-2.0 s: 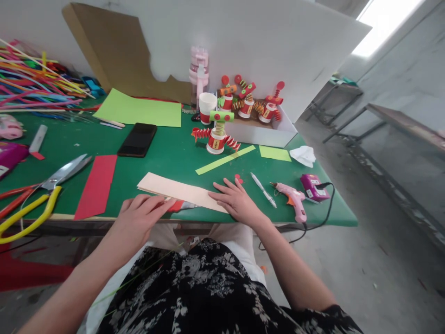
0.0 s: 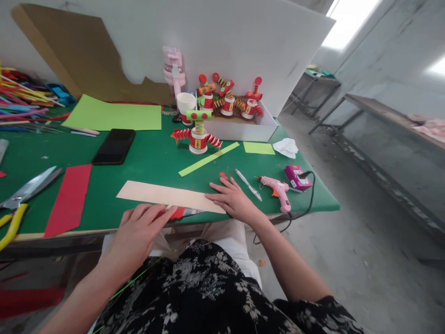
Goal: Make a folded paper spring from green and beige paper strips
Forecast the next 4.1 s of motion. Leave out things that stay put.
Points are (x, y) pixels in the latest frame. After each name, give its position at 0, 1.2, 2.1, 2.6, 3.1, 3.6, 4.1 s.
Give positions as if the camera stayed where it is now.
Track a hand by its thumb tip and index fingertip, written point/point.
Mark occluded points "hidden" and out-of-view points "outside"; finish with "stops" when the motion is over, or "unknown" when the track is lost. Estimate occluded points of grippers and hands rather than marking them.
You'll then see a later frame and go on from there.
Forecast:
red utility knife: (179, 213) (196, 215) (200, 216) (81, 185) outside (12, 165) (12, 165)
beige paper strip: (172, 197) (171, 195) (173, 196) (178, 193) (178, 193) (183, 190) (180, 184)
left hand: (150, 224)/(176, 208) (168, 226)/(191, 210) (171, 225)/(196, 210) (72, 201)/(81, 179) (29, 184)/(30, 168) (156, 187)/(154, 191) (154, 184)/(150, 193)
right hand: (214, 201)/(204, 196) (214, 202)/(204, 195) (220, 202)/(211, 196) (228, 193)/(218, 182) (215, 209)/(207, 197) (213, 206)/(209, 188) (206, 201)/(213, 173)

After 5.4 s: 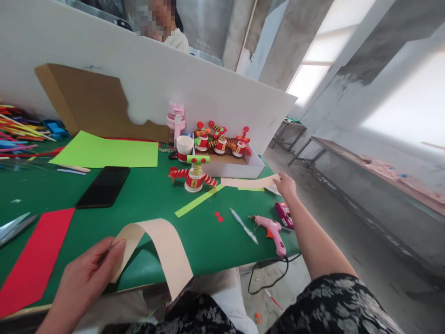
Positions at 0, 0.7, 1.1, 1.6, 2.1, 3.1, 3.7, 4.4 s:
beige paper strip: (159, 232) (156, 265) (167, 249) (156, 261) (166, 261) (161, 264) (162, 270) (177, 264)
left hand: (120, 246)/(117, 257) (113, 264)/(114, 277) (131, 256)/(140, 235) (137, 284)/(147, 261) (161, 280)/(173, 258) (146, 279)/(155, 267) (139, 289)/(155, 274) (128, 290)/(144, 276)
right hand: (274, 179)/(274, 176) (199, 258)/(193, 265) (194, 249)/(194, 231) (183, 283)/(184, 255) (164, 290)/(167, 260) (160, 281)/(167, 267) (160, 283)/(164, 275) (212, 253)/(208, 254)

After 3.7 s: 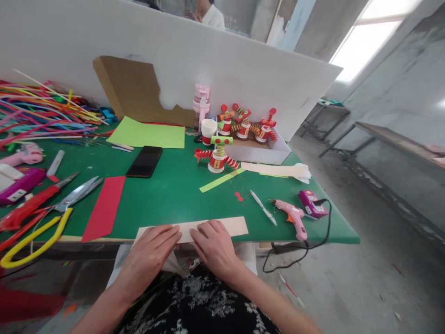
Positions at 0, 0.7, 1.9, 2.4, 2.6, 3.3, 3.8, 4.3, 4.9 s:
beige paper strip: (190, 231) (202, 229) (198, 223) (197, 224) (197, 224) (197, 223) (195, 222) stops
left hand: (173, 242)/(184, 235) (165, 241)/(176, 234) (151, 230)/(157, 227) (151, 234)/(161, 228) (150, 234)/(160, 229) (153, 231)/(158, 229) (156, 229)/(156, 230) (156, 220)/(149, 226) (153, 222)/(150, 230)
right hand: (188, 242)/(191, 237) (232, 226)/(228, 227) (241, 220)/(237, 224) (241, 223)/(234, 222) (241, 224)/(234, 222) (242, 219)/(238, 223) (243, 217)/(241, 224) (243, 215)/(245, 225) (242, 217)/(247, 227)

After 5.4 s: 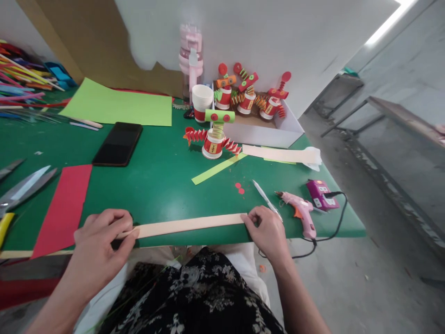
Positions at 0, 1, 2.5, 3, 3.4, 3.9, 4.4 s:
beige paper strip: (185, 225) (184, 225) (198, 224) (195, 224) (195, 225) (196, 226) (180, 225)
left hand: (129, 225)/(129, 238) (129, 225)/(133, 232) (143, 237)/(191, 226) (143, 239)/(191, 229) (140, 240)/(192, 231) (148, 237)/(192, 228) (129, 251)/(169, 225)
right hand: (242, 213)/(248, 223) (243, 215)/(247, 223) (249, 214)/(249, 220) (185, 271)/(190, 228) (193, 267)/(200, 225) (214, 251)/(226, 216) (184, 271)/(188, 226)

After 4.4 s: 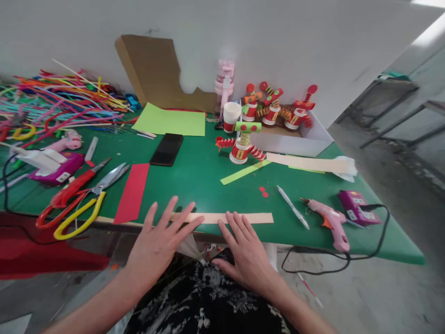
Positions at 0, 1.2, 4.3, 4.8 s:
beige paper strip: (212, 218) (213, 218) (205, 260) (188, 289)
left hand: (173, 232)/(203, 217) (174, 240)/(178, 216) unknown
right hand: (213, 260)/(218, 220) (247, 243)/(249, 218) (197, 262)/(196, 266) (252, 251)/(246, 248)

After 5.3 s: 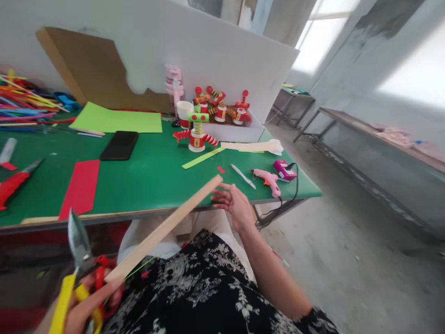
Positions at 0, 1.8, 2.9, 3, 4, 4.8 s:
right hand: (230, 184)/(219, 190) (161, 243)/(164, 242) (158, 246)/(161, 246) (157, 246)/(161, 246) (158, 245)/(162, 247) (163, 235)/(168, 243)

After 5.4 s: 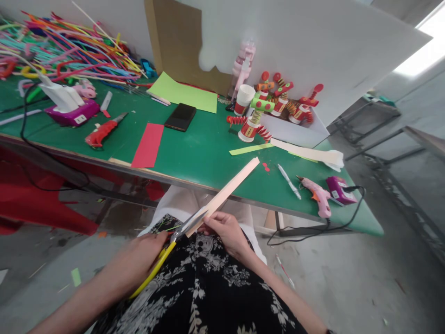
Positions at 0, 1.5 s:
left hand: (163, 252)/(169, 242) (161, 248)/(162, 248)

